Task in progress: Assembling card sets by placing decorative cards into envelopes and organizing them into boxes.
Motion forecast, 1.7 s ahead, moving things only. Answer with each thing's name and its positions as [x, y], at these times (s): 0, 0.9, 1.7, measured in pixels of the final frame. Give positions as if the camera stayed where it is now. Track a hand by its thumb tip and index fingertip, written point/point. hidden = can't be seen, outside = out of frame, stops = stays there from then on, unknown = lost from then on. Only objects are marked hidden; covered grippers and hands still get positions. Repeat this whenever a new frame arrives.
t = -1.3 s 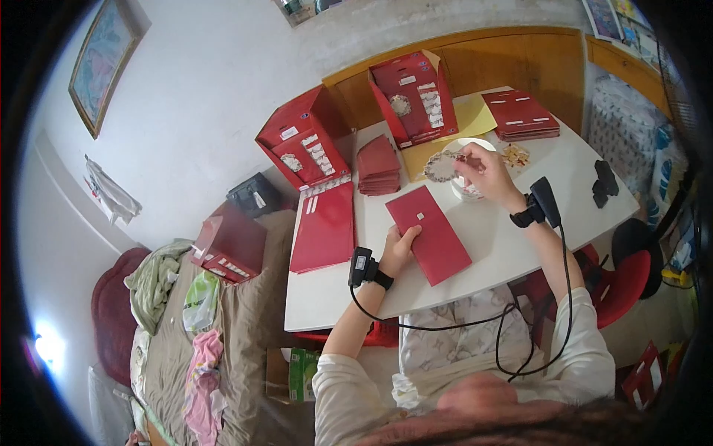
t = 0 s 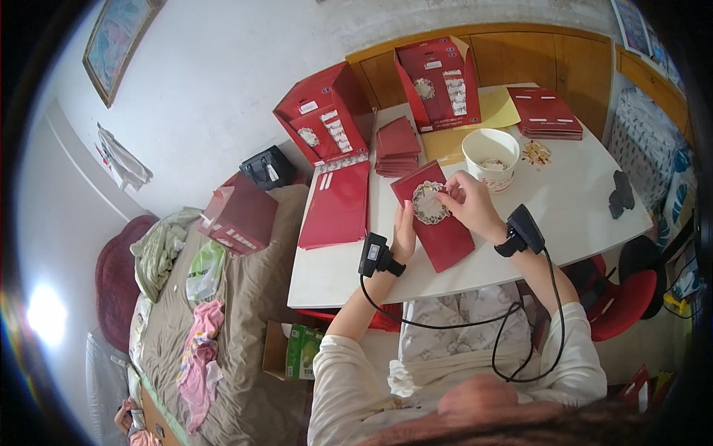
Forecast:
left hand: [408, 202]/[419, 190] [439, 210]/[437, 198] [440, 210]/[439, 201]
right hand: [439, 196]/[452, 193] [445, 202]/[439, 180] [455, 181]/[448, 193]

